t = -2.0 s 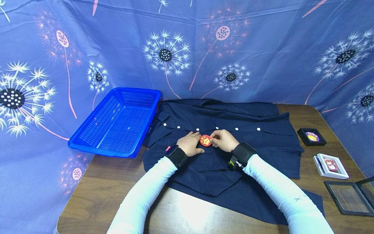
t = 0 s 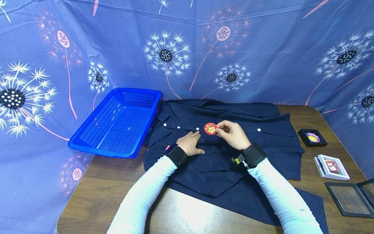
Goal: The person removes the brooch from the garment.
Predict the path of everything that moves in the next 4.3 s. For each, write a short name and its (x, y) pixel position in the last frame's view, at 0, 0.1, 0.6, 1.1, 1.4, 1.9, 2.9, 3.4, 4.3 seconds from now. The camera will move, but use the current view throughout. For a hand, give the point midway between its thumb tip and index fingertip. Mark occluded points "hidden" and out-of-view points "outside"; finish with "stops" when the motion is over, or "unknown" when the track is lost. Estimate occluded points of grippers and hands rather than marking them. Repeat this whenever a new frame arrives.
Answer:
round red and yellow brooch: (210, 129) (211, 127) (213, 119) (216, 120) (218, 121) (219, 119) (215, 121) (212, 123) (208, 126)
right hand: (220, 130) (220, 128) (223, 121) (226, 123) (227, 123) (229, 122) (226, 124) (223, 126) (219, 130)

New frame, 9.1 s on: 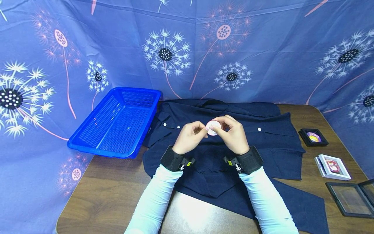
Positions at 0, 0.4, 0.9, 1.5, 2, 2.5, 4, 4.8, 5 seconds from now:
round red and yellow brooch: (213, 127) (213, 128) (213, 129) (212, 128) (212, 126) (209, 124) (210, 126) (229, 122) (240, 123)
left hand: (211, 132) (211, 132) (211, 133) (211, 132) (210, 130) (208, 128) (210, 129) (206, 123) (204, 124)
right hand: (216, 125) (216, 125) (217, 125) (216, 124) (221, 122) (220, 128) (221, 130) (240, 126) (251, 127)

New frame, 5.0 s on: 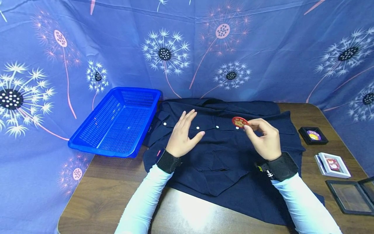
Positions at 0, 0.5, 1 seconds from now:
round red and yellow brooch: (240, 122) (271, 132) hidden
left hand: (203, 123) (201, 130) unknown
right hand: (251, 126) (283, 138) unknown

